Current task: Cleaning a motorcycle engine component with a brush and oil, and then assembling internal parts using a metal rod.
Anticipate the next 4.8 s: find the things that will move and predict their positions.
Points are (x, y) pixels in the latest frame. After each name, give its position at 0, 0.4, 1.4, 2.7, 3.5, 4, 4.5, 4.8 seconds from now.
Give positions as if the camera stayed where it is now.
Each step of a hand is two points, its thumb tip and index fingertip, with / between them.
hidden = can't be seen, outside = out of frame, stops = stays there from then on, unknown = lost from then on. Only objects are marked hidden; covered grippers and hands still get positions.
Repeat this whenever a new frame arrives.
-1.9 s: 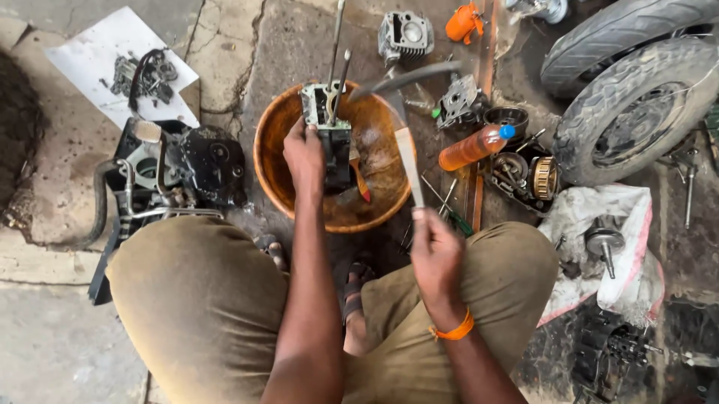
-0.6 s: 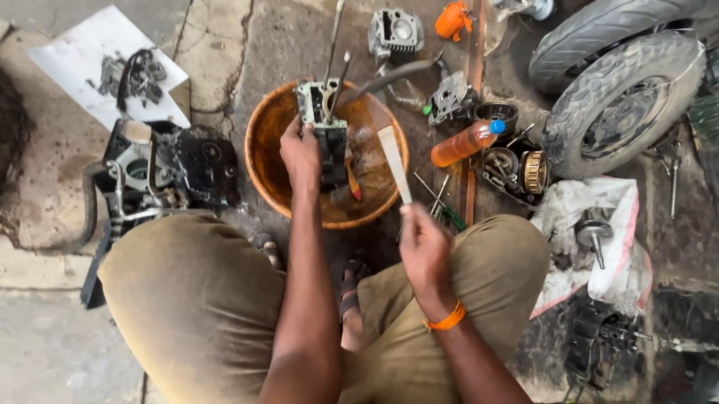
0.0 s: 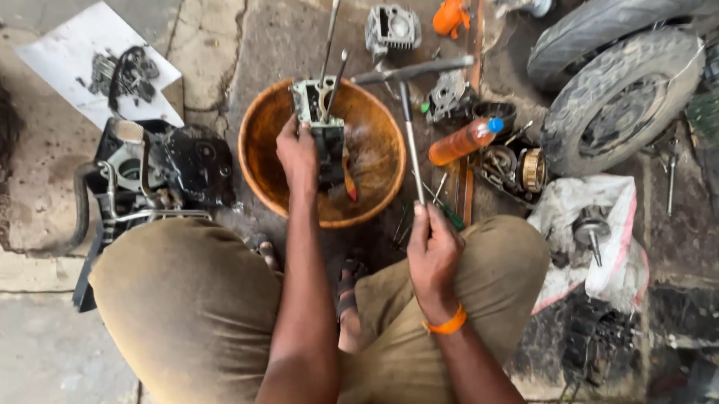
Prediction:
engine crankcase half with long studs: (320, 131) (322, 134) (322, 135) (322, 132) (322, 134) (328, 136) (331, 156) (332, 154)
metal T-handle socket wrench: (410, 132) (386, 141) (381, 154) (377, 148) (416, 137) (634, 314) (438, 349) (449, 332)
left hand: (302, 124)/(297, 113) (304, 126)/(300, 114) (304, 127)/(301, 114) (304, 125)/(301, 113) (304, 128)/(303, 115) (314, 136)/(303, 111) (311, 173)/(309, 157) (318, 160)/(305, 151)
right hand: (416, 211)/(414, 209) (408, 206)/(406, 203) (411, 213)/(411, 210) (409, 208)/(408, 205) (434, 215)/(431, 210) (595, 326)/(581, 332) (437, 377)/(437, 391) (467, 264)/(473, 261)

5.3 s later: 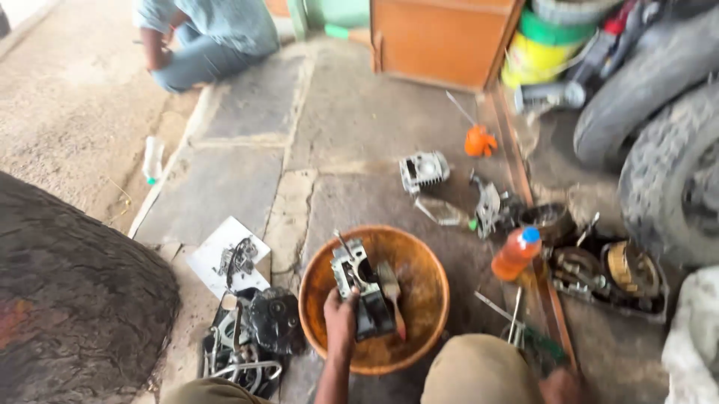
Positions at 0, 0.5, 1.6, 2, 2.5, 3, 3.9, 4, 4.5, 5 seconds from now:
engine crankcase half with long studs: (362, 290) (361, 288) (344, 306) (338, 292) (334, 292) (341, 290) (334, 287) (338, 291) (338, 285) (338, 282)
flat metal scraper blade: hidden hidden (391, 257) (392, 234) (369, 252) (381, 242) (360, 259) (386, 244) (374, 247) (373, 251)
left hand: (356, 290)/(355, 285) (354, 285)/(355, 285) (338, 305)/(345, 317) (338, 295)/(340, 310) (328, 295)/(337, 309) (334, 292)/(340, 305) (334, 292)/(338, 309) (334, 293)/(339, 307) (336, 292)/(338, 305) (344, 289)/(345, 306)

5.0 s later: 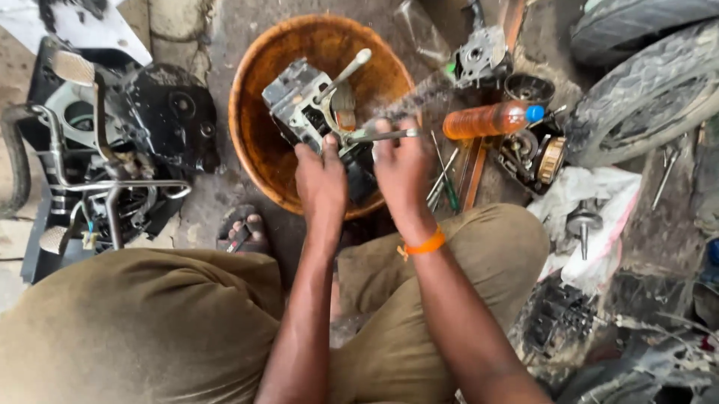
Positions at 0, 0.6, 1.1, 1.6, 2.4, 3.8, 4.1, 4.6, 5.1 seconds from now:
engine crankcase half with long studs: (317, 121) (316, 121) (321, 122) (318, 110) (322, 117) (328, 108) (324, 103) (316, 100) (316, 101)
flat metal scraper blade: (407, 104) (401, 135) (410, 128) (402, 109) (414, 117) (387, 103) (392, 89) (374, 88) (380, 85)
left hand: (330, 136)/(319, 156) (336, 138)/(327, 155) (333, 141)/(323, 158) (334, 133)/(325, 156) (338, 139)/(328, 155) (327, 115)/(322, 141) (324, 112)/(318, 140) (308, 110)/(305, 134) (311, 109)/(302, 130)
right hand: (385, 121)/(390, 129) (380, 142)/(388, 154) (389, 141)/(394, 143) (385, 125)/(383, 127) (382, 135)/(386, 144) (367, 127)/(373, 130) (366, 118)/(370, 118) (350, 130)/(354, 133) (349, 125)/(361, 133)

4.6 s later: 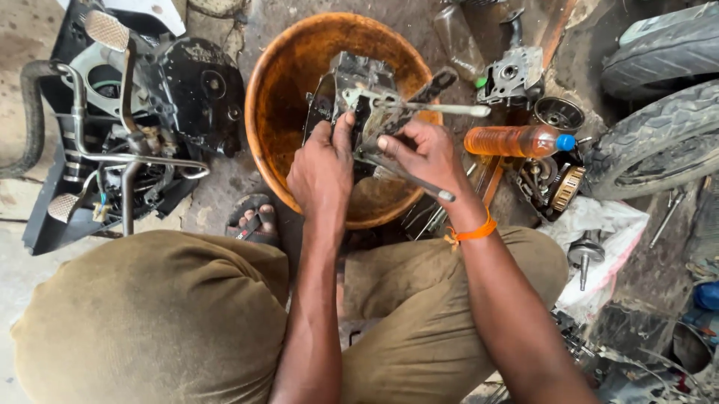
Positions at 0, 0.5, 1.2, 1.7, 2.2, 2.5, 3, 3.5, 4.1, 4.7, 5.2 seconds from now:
engine crankcase half with long studs: (354, 110) (354, 111) (353, 113) (368, 131) (352, 147) (354, 151) (384, 163) (398, 154) (402, 149) (403, 140) (406, 144)
flat metal scraper blade: (413, 104) (420, 103) (413, 108) (489, 165) (491, 196) (472, 166) (486, 166) (507, 158) (429, 184) (421, 175) (422, 178)
left hand: (346, 119)/(335, 142) (349, 119)/(333, 137) (350, 118)/(335, 139) (362, 127)/(341, 145) (371, 105)/(329, 104) (377, 112)/(337, 116) (412, 140)/(378, 127) (425, 133)/(399, 115) (410, 108)/(377, 118) (402, 97)/(368, 117) (406, 108)/(372, 128)
right hand: (383, 144)/(385, 147) (382, 139)/(392, 148) (379, 145)/(381, 149) (475, 162)/(468, 138) (504, 236)/(488, 162) (484, 171)/(474, 155) (488, 174)/(485, 165) (491, 176)/(489, 167) (423, 193)/(430, 169) (424, 184)/(425, 166) (427, 180)/(428, 167)

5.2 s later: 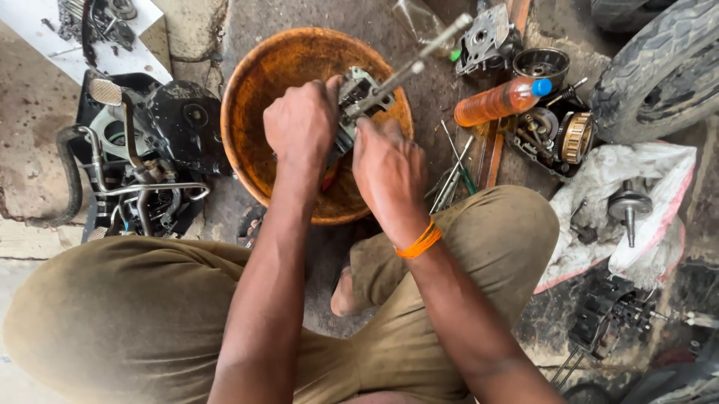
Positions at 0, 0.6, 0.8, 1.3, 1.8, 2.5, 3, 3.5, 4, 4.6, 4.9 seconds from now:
flat metal scraper blade: (358, 133) (361, 137) (359, 131) (356, 145) (356, 144) (356, 145) (358, 144) (355, 148) (360, 148) (351, 137) (358, 131)
right hand: (361, 134)/(363, 123) (365, 146)/(363, 134) (362, 147)/(363, 135) (359, 153)/(360, 145) (360, 153)/(366, 156) (358, 153)/(358, 147) (362, 156)/(369, 157) (359, 159)/(360, 153) (362, 156)/(362, 150) (360, 154)/(365, 154) (359, 148)/(367, 151)

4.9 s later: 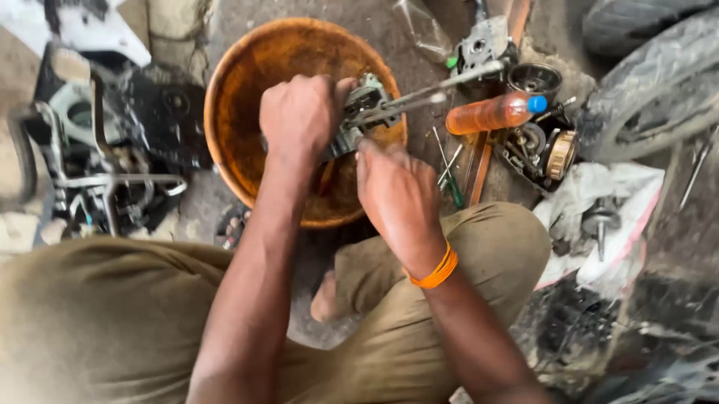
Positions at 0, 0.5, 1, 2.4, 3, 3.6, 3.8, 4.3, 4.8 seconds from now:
flat metal scraper blade: (358, 139) (358, 137) (361, 136) (360, 146) (358, 153) (365, 153) (367, 152) (366, 135) (339, 193)
left hand: (350, 83)/(319, 103) (347, 80)/(319, 101) (348, 83)/(321, 106) (351, 80)/(322, 102) (348, 77)/(322, 100) (354, 80)/(325, 103) (351, 82)/(321, 106) (350, 82)/(325, 105) (361, 76)/(339, 100)
right hand: (359, 158)/(366, 162) (360, 160)/(363, 157) (363, 160)/(365, 155) (365, 164)/(364, 150) (365, 166)/(366, 159) (373, 158)/(378, 159) (374, 167)/(374, 159) (371, 155)/(377, 161) (348, 198)/(349, 189)

